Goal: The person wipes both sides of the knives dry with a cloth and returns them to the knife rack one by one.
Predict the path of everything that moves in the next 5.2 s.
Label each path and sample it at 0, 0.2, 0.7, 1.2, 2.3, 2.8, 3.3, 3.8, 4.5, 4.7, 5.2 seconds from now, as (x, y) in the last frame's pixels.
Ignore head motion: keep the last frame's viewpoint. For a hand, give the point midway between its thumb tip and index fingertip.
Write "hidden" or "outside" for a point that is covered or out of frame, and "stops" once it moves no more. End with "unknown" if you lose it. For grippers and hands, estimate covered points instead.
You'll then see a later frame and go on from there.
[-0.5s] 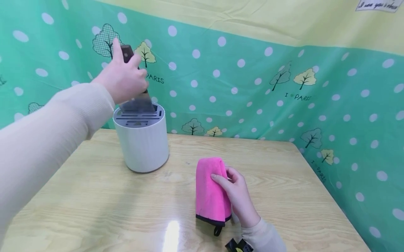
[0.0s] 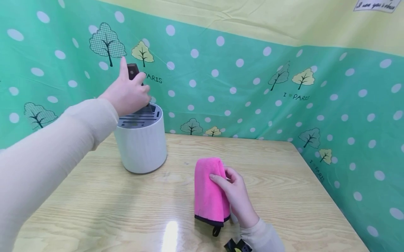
cleaver with dark riveted handle: (134, 72) (136, 76) (137, 82) (140, 85) (142, 96) stops
small white-handled paring knife: hidden hidden hidden (212, 194) (212, 194) (212, 194) (213, 193) (211, 192) (205, 190) (203, 185) (195, 175)
pink cloth with black trim: (211, 191) (211, 191) (211, 191) (218, 185) (231, 178) (237, 176) (239, 176) (239, 178) (236, 178) (235, 178) (231, 178)
left hand: (133, 101) (135, 104) (135, 107) (139, 108) (194, 173) (208, 196) (212, 206) (206, 208) (201, 206) (199, 196) (191, 188)
right hand: (209, 173) (209, 174) (210, 174) (220, 168) (234, 161) (241, 160) (243, 159) (242, 161) (240, 162) (238, 163) (231, 164)

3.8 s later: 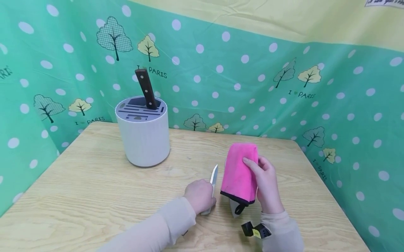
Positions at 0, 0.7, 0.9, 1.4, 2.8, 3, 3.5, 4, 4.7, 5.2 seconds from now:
small white-handled paring knife: (213, 187) (207, 185) (205, 179) (197, 170) (196, 177) (196, 178) (201, 175) (203, 178) stops
pink cloth with black trim: (241, 174) (238, 174) (237, 174) (233, 174) (210, 160) (211, 160) (216, 156) (222, 152) (226, 150) (224, 153)
left hand: (207, 202) (203, 200) (200, 190) (193, 182) (194, 186) (195, 186) (198, 190) (200, 194) stops
right hand: (244, 157) (242, 158) (241, 159) (233, 159) (207, 170) (207, 169) (213, 163) (220, 159) (221, 159) (218, 161)

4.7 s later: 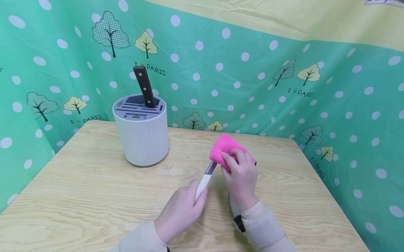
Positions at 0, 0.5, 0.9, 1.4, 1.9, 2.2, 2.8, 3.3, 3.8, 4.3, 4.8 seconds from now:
pink cloth with black trim: (227, 149) (224, 152) (222, 153) (227, 150) (223, 153) (221, 155) (219, 157) (221, 156) (224, 152) (226, 154) (223, 169)
right hand: (222, 158) (218, 160) (217, 162) (223, 160) (219, 163) (216, 166) (213, 168) (215, 165) (220, 161) (225, 157) (229, 154)

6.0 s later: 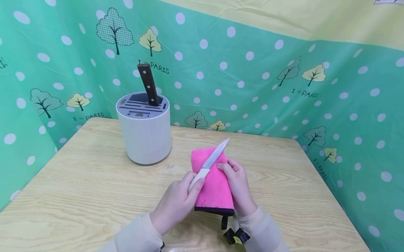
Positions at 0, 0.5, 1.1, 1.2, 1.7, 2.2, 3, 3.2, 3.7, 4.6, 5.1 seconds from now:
small white-handled paring knife: (204, 172) (204, 174) (205, 177) (206, 179) (205, 181) (204, 178) (203, 177) (204, 178) (202, 180) (198, 168) (199, 165)
pink cloth with black trim: (213, 181) (215, 183) (221, 180) (223, 178) (228, 175) (221, 180) (218, 180) (222, 176) (230, 166) (221, 168) (212, 173)
left hand: (200, 186) (199, 188) (199, 193) (199, 194) (197, 197) (197, 195) (198, 187) (198, 189) (200, 190) (194, 179) (197, 174)
right hand: (215, 164) (215, 164) (224, 163) (227, 163) (232, 162) (225, 166) (223, 166) (228, 162) (239, 153) (230, 152) (218, 155)

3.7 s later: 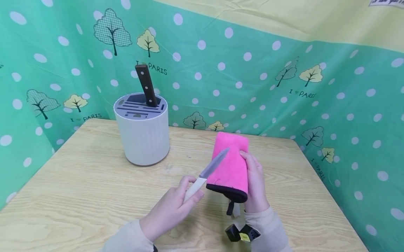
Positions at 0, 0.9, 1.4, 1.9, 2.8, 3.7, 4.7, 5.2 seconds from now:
small white-handled paring knife: (201, 181) (196, 169) (197, 166) (200, 165) (193, 161) (190, 157) (201, 169) (201, 169)
pink cloth with black trim: (229, 167) (219, 169) (211, 174) (210, 175) (205, 183) (203, 192) (211, 183) (211, 182)
left hand: (198, 191) (192, 180) (196, 175) (198, 174) (194, 168) (191, 165) (201, 179) (202, 178)
right hand: (237, 154) (228, 152) (216, 156) (212, 158) (204, 169) (200, 172) (209, 163) (209, 163)

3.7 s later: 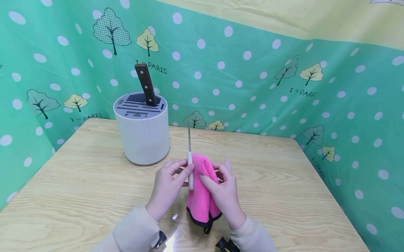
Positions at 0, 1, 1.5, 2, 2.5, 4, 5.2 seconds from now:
small white-handled paring knife: (190, 157) (200, 168) (201, 168) (196, 164) (194, 160) (195, 158) (198, 167)
pink cloth with black trim: (203, 191) (211, 182) (211, 181) (208, 185) (206, 188) (207, 187) (212, 178)
left hand: (191, 164) (201, 178) (202, 178) (197, 172) (194, 168) (191, 165) (197, 173)
right hand: (200, 172) (209, 163) (209, 162) (204, 167) (202, 172) (206, 168) (211, 159)

